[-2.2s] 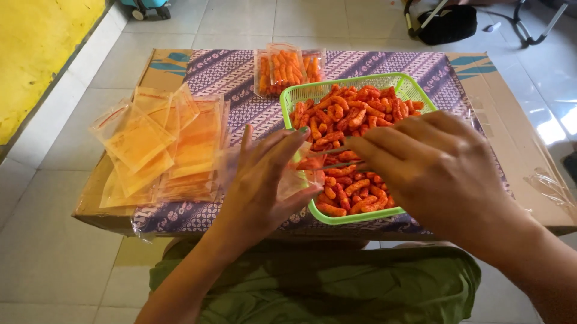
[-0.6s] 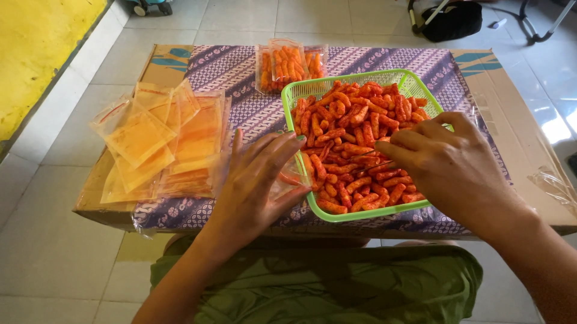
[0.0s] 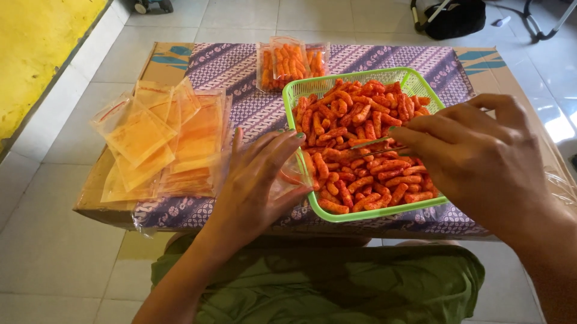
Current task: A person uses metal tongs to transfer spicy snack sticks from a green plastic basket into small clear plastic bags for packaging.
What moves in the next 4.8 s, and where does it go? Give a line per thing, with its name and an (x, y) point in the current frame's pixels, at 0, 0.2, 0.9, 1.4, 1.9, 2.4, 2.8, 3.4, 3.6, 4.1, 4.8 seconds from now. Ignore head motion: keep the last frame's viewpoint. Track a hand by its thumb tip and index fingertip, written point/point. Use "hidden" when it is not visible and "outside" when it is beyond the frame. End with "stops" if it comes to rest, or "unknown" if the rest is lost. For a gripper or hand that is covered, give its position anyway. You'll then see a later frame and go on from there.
metal tongs: (389, 147) (378, 148) (353, 159) (337, 164) (333, 164) (340, 168) (346, 166) (334, 188) (350, 176) (350, 175) (341, 195)
small clear zip bag: (281, 177) (284, 177) (287, 177) (286, 175) (287, 182) (292, 184) (291, 189) (306, 202) (297, 197) (291, 193) (296, 210)
spicy red snack stick: (289, 177) (292, 175) hidden hidden hidden (277, 189) (274, 190) hidden hidden hidden hidden
spicy red snack stick: (348, 155) (333, 156) (314, 167) (306, 179) (297, 185) (286, 184) (284, 188) (276, 224) (285, 199) hidden hidden
left hand: (311, 192)/(298, 143) (313, 191)/(300, 140) (324, 193)/(317, 142) (325, 194)/(319, 148) (322, 201)/(312, 153) (320, 212)/(304, 145) (297, 231)/(292, 145) (315, 238)/(315, 160) (305, 233)/(303, 154) (305, 233)/(295, 152) (307, 249)/(299, 155)
right hand: (411, 138)/(395, 130) (405, 137)/(387, 131) (381, 147)/(362, 142) (360, 154)/(340, 148) (357, 151)/(339, 150) (346, 186)/(344, 147) (370, 179)/(353, 146) (357, 188)/(340, 176) (383, 179)/(367, 161) (378, 182)/(357, 159) (357, 207)/(339, 169)

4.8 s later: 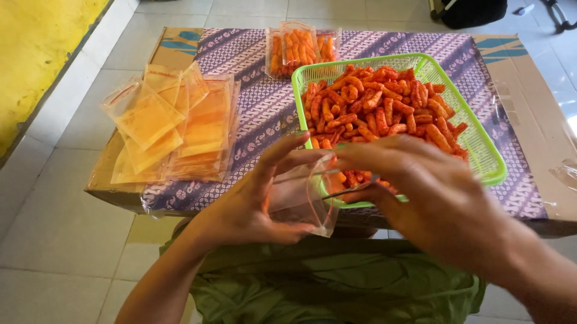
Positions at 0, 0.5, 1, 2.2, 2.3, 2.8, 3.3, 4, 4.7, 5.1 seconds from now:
metal tongs: (347, 180) (341, 168) (453, 143) (437, 156) (432, 160) (436, 157) (385, 159) (455, 159) (396, 156) (405, 136)
small clear zip bag: (301, 195) (295, 182) (288, 165) (282, 168) (283, 168) (286, 167) (284, 173) stops
spicy red snack stick: hidden hidden hidden (397, 157) (397, 157) (394, 155) (276, 187) (266, 188) (268, 193) (265, 194)
left hand: (311, 235)/(305, 139) (311, 221)/(309, 129) (312, 184)/(305, 120) (300, 192)/(278, 133) (298, 192)/(279, 134) (301, 193)/(285, 135) (303, 197)/(289, 140) (298, 196)/(285, 141) (298, 197)/(285, 146) (295, 197)/(281, 145)
right hand: (364, 193)/(346, 152) (363, 177)/(355, 146) (490, 146)/(492, 124) (459, 166)/(464, 141) (456, 170)/(460, 146) (484, 170)/(495, 148) (415, 166)/(423, 137) (492, 173)/(492, 145) (409, 168)/(408, 146) (427, 144)/(427, 127)

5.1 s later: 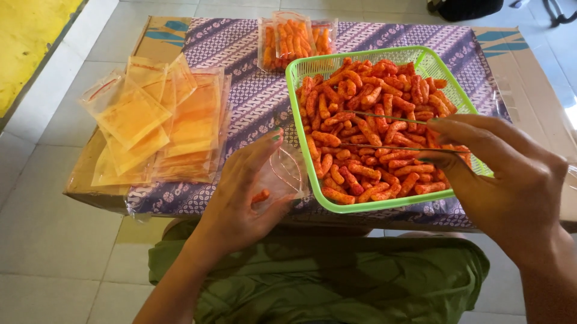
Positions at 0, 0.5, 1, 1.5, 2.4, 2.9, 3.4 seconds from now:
metal tongs: (410, 135) (397, 145) (433, 167) (414, 173) (357, 193) (353, 193) (439, 107)
small clear zip bag: (276, 178) (276, 178) (282, 180) (280, 180) (302, 199) (306, 198) (261, 119)
spicy red snack stick: (260, 196) (260, 197) (265, 194) (262, 194) hidden hidden (248, 145)
spicy red snack stick: (326, 139) (326, 139) (331, 158) (283, 184) hidden hidden hidden
left hand: (292, 200)/(276, 145) (294, 200)/(277, 146) (301, 202)/(287, 144) (297, 199)/(280, 145) (322, 221)/(312, 172) (326, 222)/(319, 165) (285, 137)/(241, 73)
right hand: (433, 144)/(435, 127) (403, 159)/(414, 139) (490, 183)/(499, 156) (447, 190)/(460, 158) (379, 201)/(363, 187) (369, 205)/(358, 187) (450, 116)/(468, 97)

